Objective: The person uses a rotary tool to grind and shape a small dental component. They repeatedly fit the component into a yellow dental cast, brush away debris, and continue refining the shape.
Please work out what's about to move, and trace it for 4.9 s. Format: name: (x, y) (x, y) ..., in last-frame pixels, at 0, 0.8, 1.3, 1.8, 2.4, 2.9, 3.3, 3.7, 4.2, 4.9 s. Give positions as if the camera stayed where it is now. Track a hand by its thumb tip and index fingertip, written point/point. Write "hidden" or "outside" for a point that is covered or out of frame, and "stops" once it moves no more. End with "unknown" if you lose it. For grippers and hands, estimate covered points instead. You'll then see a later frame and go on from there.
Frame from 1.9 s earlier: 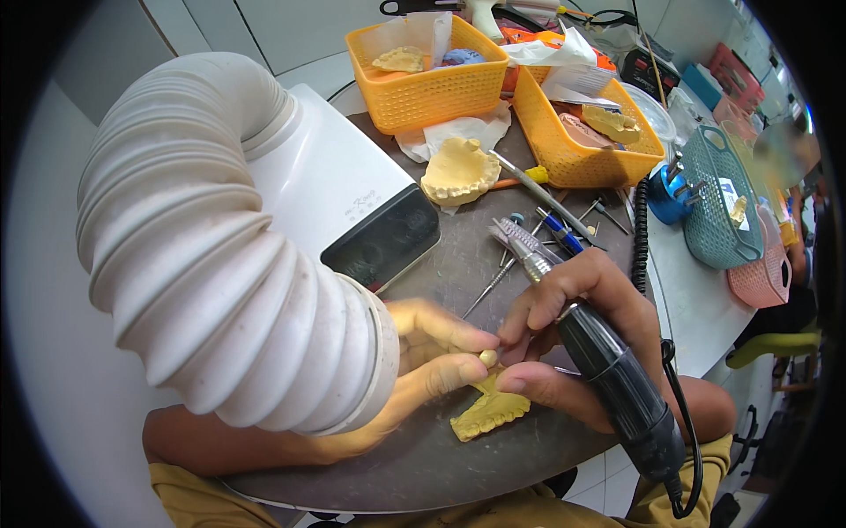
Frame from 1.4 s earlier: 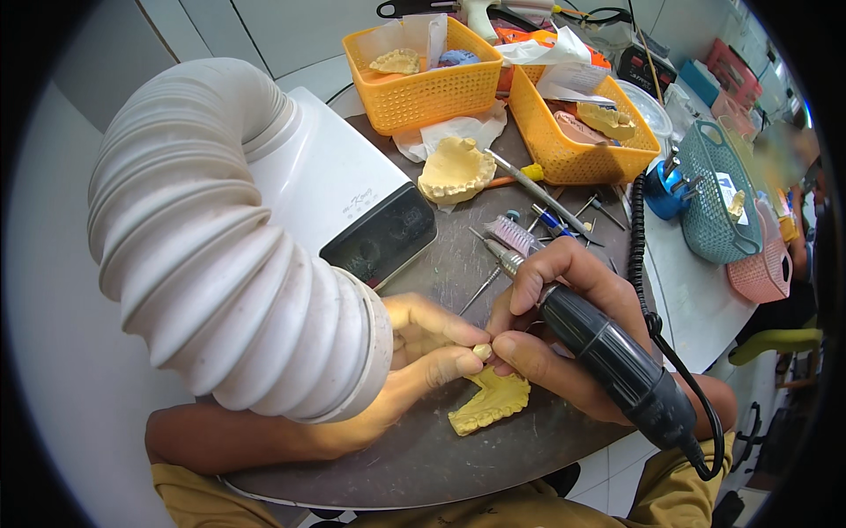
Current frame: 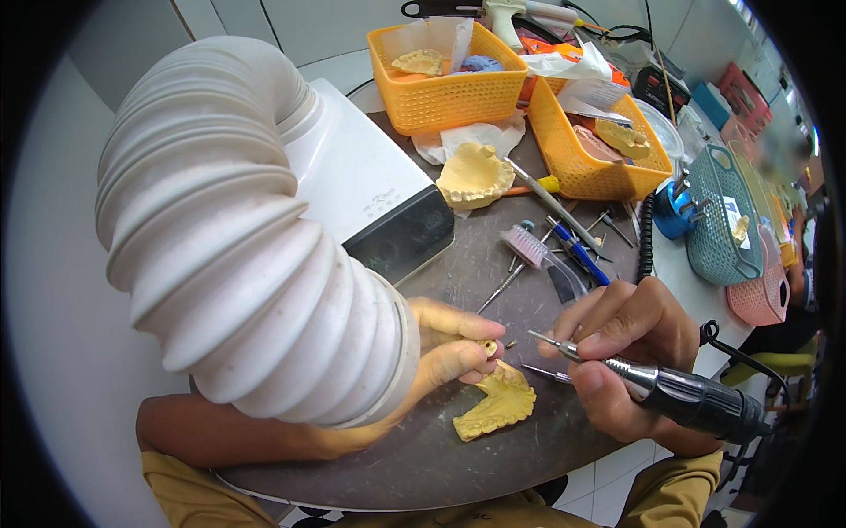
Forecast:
black rotary handpiece: (668, 391) (638, 413) (633, 423) (641, 416) (632, 424) (619, 429) (624, 423) (627, 425) (630, 423) (619, 421)
left hand: (469, 357)/(483, 333) (469, 357)/(476, 339) (465, 359)/(472, 342) (470, 357)/(477, 336) (477, 365)/(480, 338) (468, 369)/(473, 344) (461, 370)/(470, 347) (460, 368)/(470, 345) (475, 364)/(483, 339) (471, 370)/(481, 344)
right hand: (568, 383)/(592, 342) (532, 396)/(557, 361) (522, 394)/(543, 366) (532, 394)/(552, 361) (529, 401)/(549, 369) (518, 395)/(533, 371) (519, 396)/(537, 369) (523, 394)/(544, 371) (531, 396)/(550, 367) (520, 395)/(534, 369)

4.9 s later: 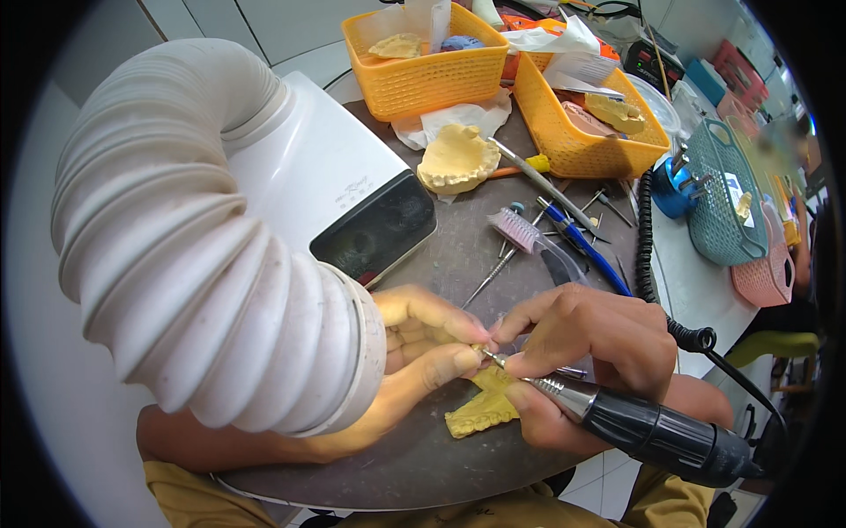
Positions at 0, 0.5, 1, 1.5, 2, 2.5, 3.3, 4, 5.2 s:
black rotary handpiece: (621, 418) (625, 419) (647, 423) (623, 423) (618, 425) (624, 432) (646, 424) (626, 439) (804, 301)
small dental crown: (480, 350) (477, 348) (479, 343) (481, 344) (480, 348) (480, 349) (479, 342) (480, 349) (457, 334)
left hand: (462, 365)/(471, 338) (466, 358)/(473, 331) (463, 351)/(475, 327) (459, 356)/(470, 332) (463, 362)/(473, 336) (467, 359)/(474, 331) (466, 353)/(472, 325) (469, 364)/(473, 334) (453, 342)/(464, 315)
right hand: (514, 392)/(527, 364) (518, 387)/(532, 364) (532, 392)/(551, 360) (516, 383)/(528, 361) (514, 389)/(528, 363) (514, 390)/(529, 363) (529, 388)/(551, 365) (515, 392)/(528, 368) (749, 250)/(726, 268)

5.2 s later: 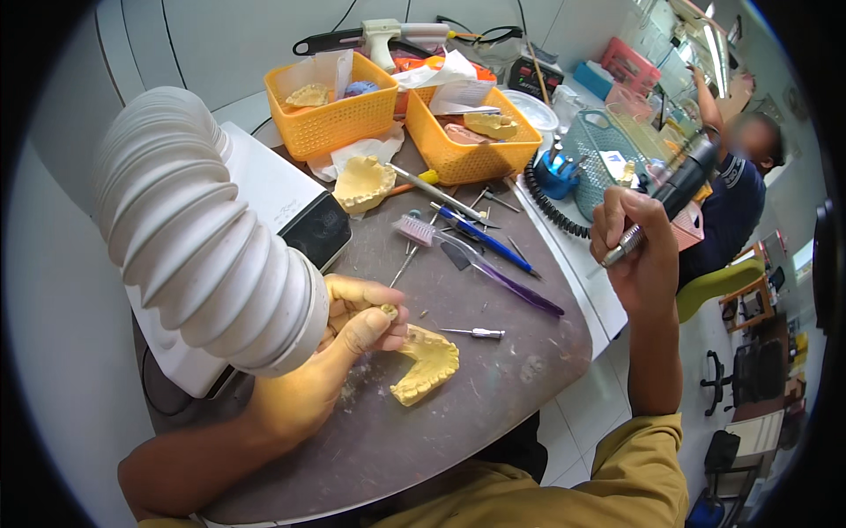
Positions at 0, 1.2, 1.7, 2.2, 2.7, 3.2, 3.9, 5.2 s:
black rotary handpiece: (665, 202) (537, 243) stops
small dental crown: (389, 312) (399, 278) (398, 280) (397, 282) (396, 282) (405, 281) (397, 283) (421, 304)
purple toothbrush: (476, 261) (497, 243) (476, 290) (526, 286) (576, 267) (473, 256) (441, 249) (441, 249)
left hand: (386, 316)/(392, 297) (399, 285)/(393, 270) (407, 295)/(406, 282) (401, 288)/(397, 279) (398, 288)/(395, 279) (390, 286)/(404, 269) (387, 293)/(397, 273) (413, 315)/(407, 300)
right hand: (622, 198)/(608, 220) (533, 270)/(534, 253) (521, 311)/(500, 283) (557, 316)/(546, 287) (568, 316)/(562, 284) (501, 274)/(490, 245) (446, 317)/(444, 310) (437, 298)/(438, 286)

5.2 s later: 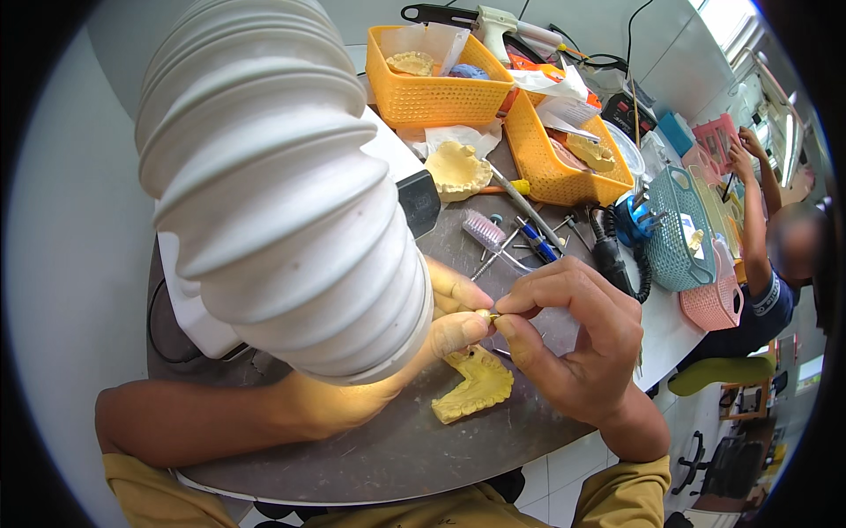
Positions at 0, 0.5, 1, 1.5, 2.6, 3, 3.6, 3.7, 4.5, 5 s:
black rotary handpiece: (612, 268) (612, 268) (612, 268) (612, 268) (615, 275) (664, 275) (630, 390) (620, 393) (608, 400) (612, 400)
small dental crown: (484, 317) (475, 307) (472, 299) (473, 300) (474, 303) (483, 307) (475, 329) stops
purple toothbrush: (518, 264) (518, 264) (564, 268) (548, 329) (527, 287) stops
left hand: (474, 328)/(468, 308) (467, 316)/(466, 296) (462, 302)/(468, 291) (462, 301)/(468, 292) (470, 314)/(470, 290) (476, 321)/(480, 296) (473, 350)/(470, 313) (475, 349)/(473, 312) (481, 346)/(479, 311) (481, 345)/(479, 312)
right hand: (504, 317)/(513, 306) (509, 313)/(527, 299) (577, 300)/(571, 276) (569, 351)/(557, 310) (613, 310)/(645, 305) (662, 311)/(659, 327) (532, 373)/(560, 335) (526, 373)/(553, 343) (507, 365)/(529, 348) (512, 381)/(536, 345)

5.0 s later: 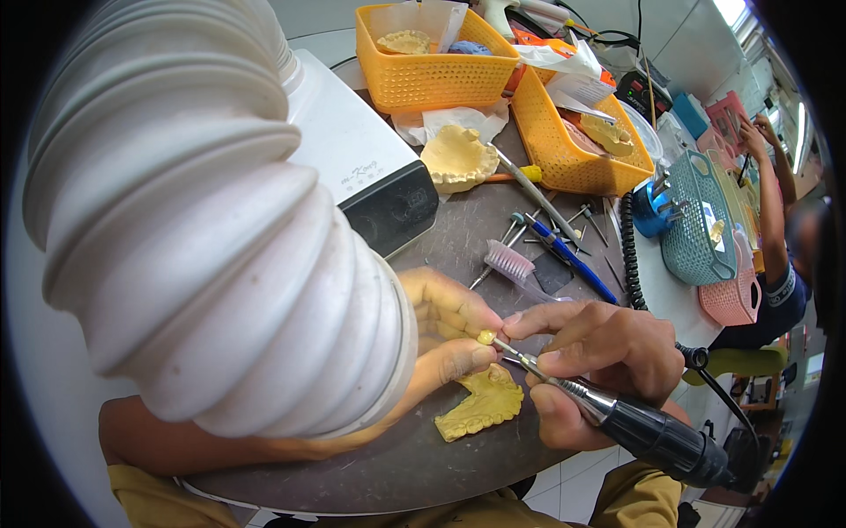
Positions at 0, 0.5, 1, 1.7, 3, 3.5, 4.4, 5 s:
black rotary handpiece: (628, 422) (628, 424) (626, 421) (639, 419) (626, 415) (623, 418) (623, 418) (651, 394)
left hand: (487, 359)/(485, 320) (488, 356)/(487, 319) (486, 357)/(488, 318) (483, 331)/(494, 306) (471, 341)/(474, 315) (482, 344)/(486, 319) (484, 346)/(488, 313) (476, 333)/(478, 318)
right hand: (520, 399)/(548, 361) (518, 396)/(547, 362) (520, 395)/(547, 360) (538, 398)/(566, 354) (525, 380)/(546, 352) (517, 376)/(541, 357) (523, 376)/(543, 357) (580, 358)/(602, 318)

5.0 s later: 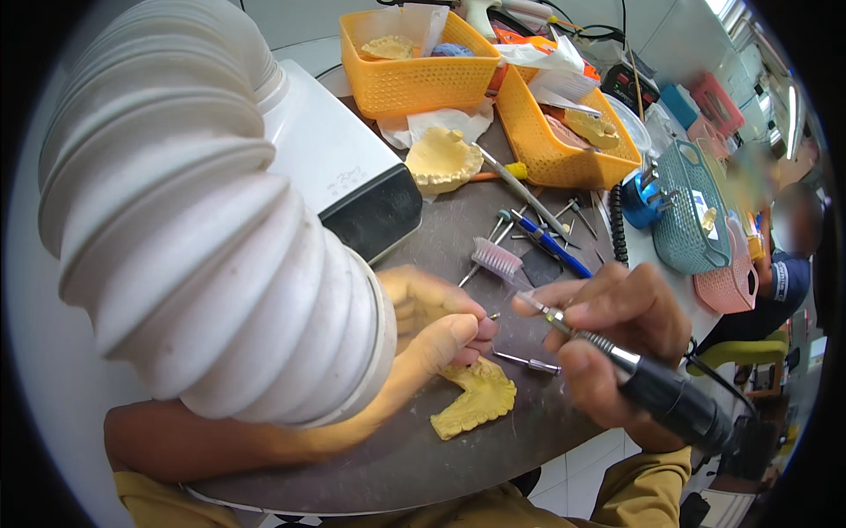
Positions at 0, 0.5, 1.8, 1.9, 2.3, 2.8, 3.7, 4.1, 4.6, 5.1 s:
black rotary handpiece: (641, 379) (732, 278) (645, 286) stops
purple toothbrush: (531, 289) (531, 289) (531, 289) (531, 289) (531, 289) (531, 289) (509, 284) (502, 277) (525, 229) (568, 310)
left hand: (462, 327)/(464, 312) (449, 335)/(453, 323) (434, 334)/(446, 313) (438, 332)/(453, 312) (441, 340)/(459, 343) (430, 338)/(432, 344) (421, 322)/(415, 319) (417, 312)/(409, 311) (412, 301)/(404, 299) (469, 269)/(457, 267)
right hand: (566, 345)/(586, 305) (693, 290)/(693, 294) (505, 314)/(508, 303) (504, 320)/(509, 307) (479, 350)/(493, 328) (466, 348)/(484, 322) (560, 307)/(575, 299) (560, 305)/(565, 291) (596, 291)/(604, 267) (607, 380)/(630, 328)

